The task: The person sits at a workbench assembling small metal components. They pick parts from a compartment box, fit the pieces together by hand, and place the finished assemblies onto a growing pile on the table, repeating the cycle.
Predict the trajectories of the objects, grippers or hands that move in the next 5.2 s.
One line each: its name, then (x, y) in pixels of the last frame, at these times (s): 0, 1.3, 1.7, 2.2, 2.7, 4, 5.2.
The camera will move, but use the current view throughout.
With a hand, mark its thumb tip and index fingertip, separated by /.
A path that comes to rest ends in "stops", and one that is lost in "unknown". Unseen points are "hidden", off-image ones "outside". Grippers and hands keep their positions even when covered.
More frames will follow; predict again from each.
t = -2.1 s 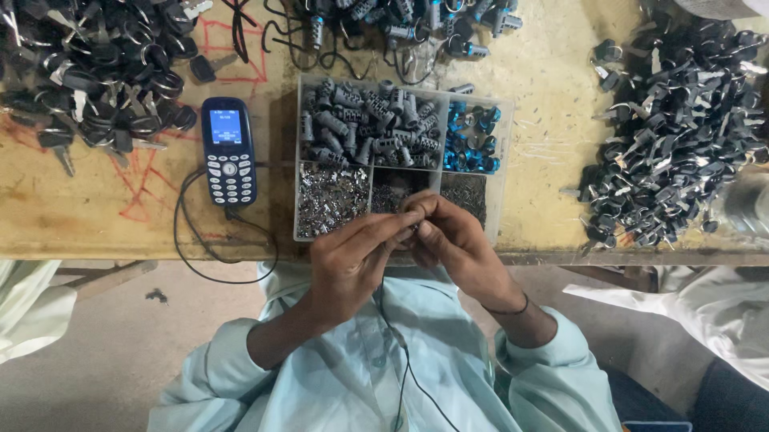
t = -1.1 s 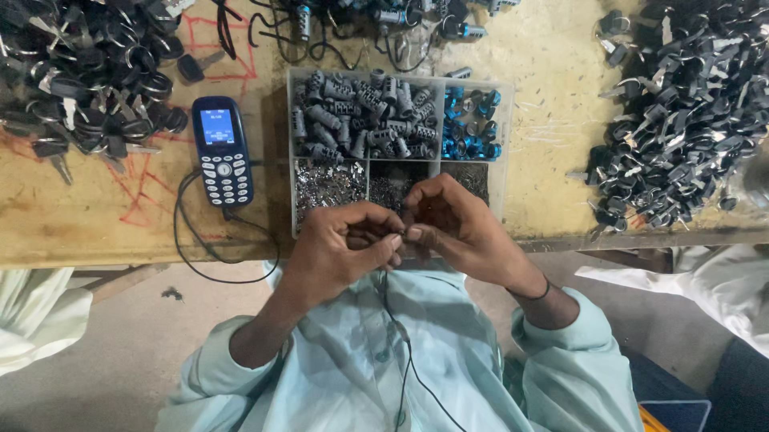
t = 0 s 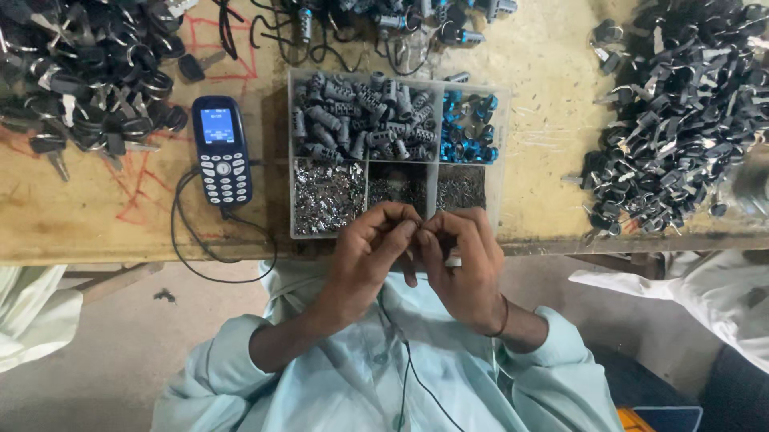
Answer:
grey lock cylinder: hidden hidden hidden (471, 195) (421, 225) (420, 240) (418, 238)
left hand: (405, 227)/(417, 225) (400, 231)/(405, 223) (402, 235)/(408, 229) (390, 231)/(398, 230) (403, 234)/(407, 234) (411, 250)/(417, 238) (413, 248)/(427, 218)
right hand: (426, 230)/(434, 223) (420, 228)/(428, 223) (426, 234)/(432, 230) (431, 181)/(435, 163) (424, 237)/(416, 209) (486, 111)/(487, 101) (431, 238)/(436, 218)

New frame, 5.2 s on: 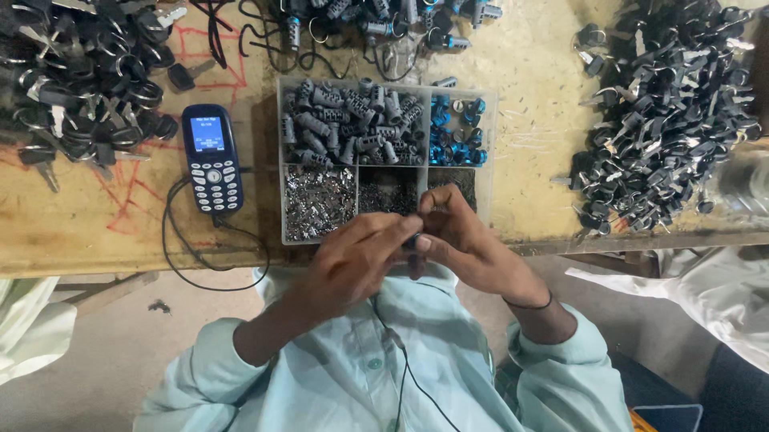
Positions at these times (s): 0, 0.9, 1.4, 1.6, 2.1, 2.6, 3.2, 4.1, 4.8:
grey lock cylinder: (408, 241) (392, 219) (389, 222) (395, 224) (400, 230) (417, 236) (586, 122) (529, 127) (529, 127)
blue lock cap: (412, 242) (396, 219) (394, 222) (398, 224) (402, 232) (420, 240) (462, 201) (531, 138) (531, 138)
pair of black-headed keys on a ring: hidden (588, 135) (552, 146) (551, 154) (595, 173) (460, 232) (568, 152) (535, 163) (535, 163)
left hand: (403, 251)/(416, 220) (399, 225)/(404, 203) (402, 231)/(403, 207) (406, 234)/(409, 210) (413, 242)/(413, 218) (400, 252)/(425, 220) (384, 223)/(380, 198) (378, 228)/(380, 211) (395, 235)/(400, 213)
right hand: (422, 240)/(427, 220) (600, 133)/(599, 115) (604, 157)/(607, 138) (543, 159)/(542, 149) (636, 164)/(637, 164) (457, 230)/(463, 212) (558, 166)/(604, 120) (412, 212)/(412, 213) (416, 226)/(418, 218)

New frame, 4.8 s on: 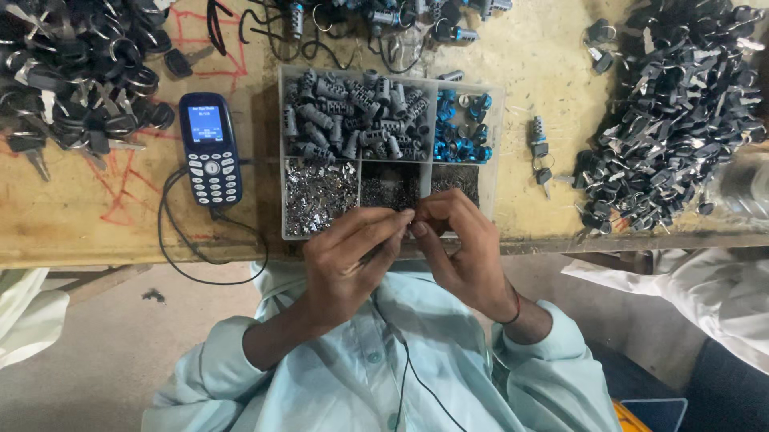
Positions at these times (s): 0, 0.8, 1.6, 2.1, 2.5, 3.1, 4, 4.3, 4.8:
grey lock cylinder: hidden hidden hidden hidden hidden hidden (377, 131) (391, 216) (396, 225)
left hand: (399, 234)/(405, 212) (394, 235)/(397, 224) (394, 234)/(390, 228) (406, 243)/(402, 235) (410, 243)/(407, 234) (407, 231)/(412, 227) (391, 244)/(393, 242) (375, 236)/(378, 235) (390, 246)/(380, 245)
right hand: (420, 224)/(423, 216) (415, 236)/(425, 217) (453, 211)/(463, 200) (444, 211)/(451, 204) (474, 201)/(475, 196) (423, 234)/(428, 227) (386, 155)/(382, 128) (403, 220)/(392, 197) (423, 235)/(396, 213)

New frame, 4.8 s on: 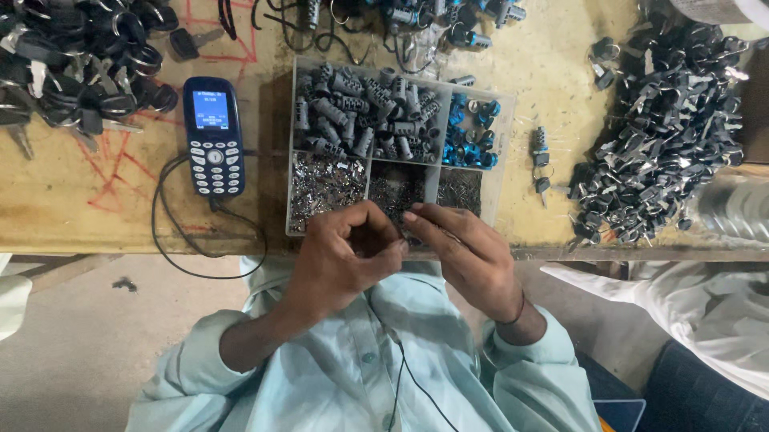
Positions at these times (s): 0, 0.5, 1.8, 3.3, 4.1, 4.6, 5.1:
grey lock cylinder: (540, 136) (540, 136) (540, 136) (406, 199) hidden hidden hidden
blue lock cap: (541, 146) (541, 146) (541, 146) (419, 205) hidden hidden hidden
pair of black-headed keys on a ring: (541, 172) (541, 172) (541, 172) (445, 223) hidden hidden hidden
grey lock cylinder: (408, 228) (423, 244) (434, 237) hidden hidden hidden hidden
left hand: (400, 248)/(389, 247) (421, 262)/(413, 232) (416, 258)/(421, 250) (418, 256)/(428, 231) (335, 221)/(334, 220) (340, 224)/(330, 218) (408, 237)/(409, 212)
right hand: (433, 239)/(411, 216) (417, 251)/(425, 223) (459, 241)/(451, 229) (439, 239)/(478, 229) (417, 237)/(419, 220) (414, 223)/(409, 202) (430, 222)/(422, 223)

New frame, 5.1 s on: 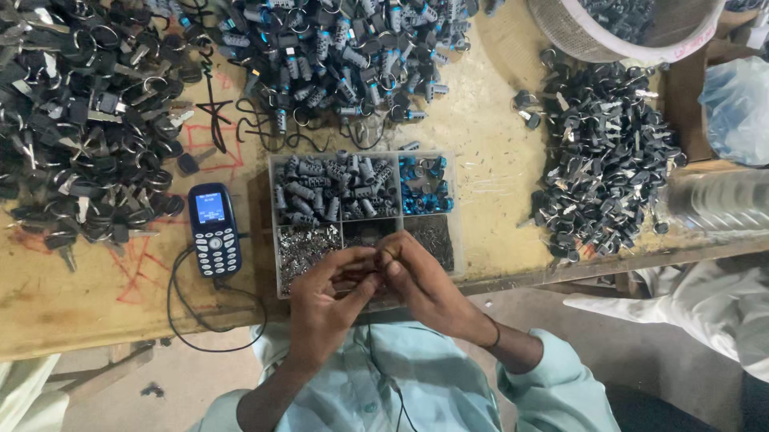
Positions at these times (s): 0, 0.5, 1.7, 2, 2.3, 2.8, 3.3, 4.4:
left hand: (373, 278)/(370, 257) (377, 277)/(379, 266) (368, 274)/(369, 268) (374, 277)/(375, 271) (376, 279)/(380, 272) (372, 293)/(375, 286) (369, 310)/(373, 298) (374, 283)/(371, 284)
right hand: (391, 262)/(386, 265) (391, 264)/(386, 267) (428, 259)/(430, 244) (419, 262)/(421, 251) (392, 283)/(395, 275) (387, 291)/(378, 283) (384, 307)/(384, 300) (398, 274)/(381, 261)

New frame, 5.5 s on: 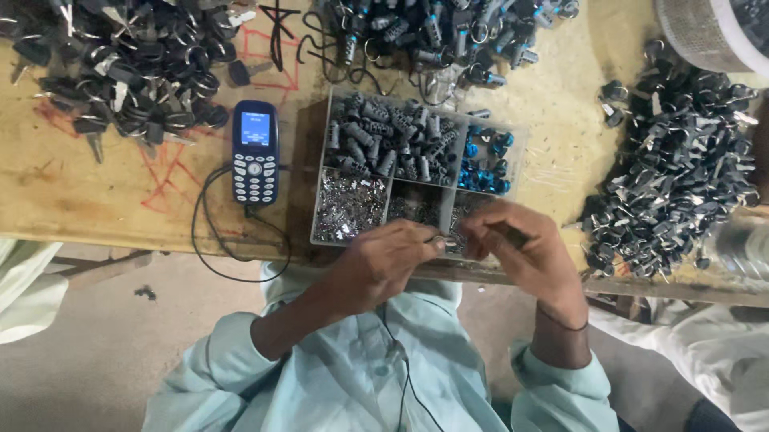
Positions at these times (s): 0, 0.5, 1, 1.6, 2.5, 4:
grey lock cylinder: (441, 241) (433, 219) (434, 224) (458, 260) (454, 253) (445, 239)
blue lock cap: hidden hidden hidden (469, 258) hidden (454, 239)
left hand: (421, 259)/(439, 247) (424, 228)/(431, 218) (425, 229)/(430, 221) (443, 274)/(456, 266) (441, 265)/(457, 246) (442, 247)/(454, 229)
right hand: (481, 229)/(469, 222) (514, 256)/(509, 246) (430, 297)/(427, 278) (473, 272)/(473, 249) (450, 265)/(452, 246) (596, 177)/(599, 160)

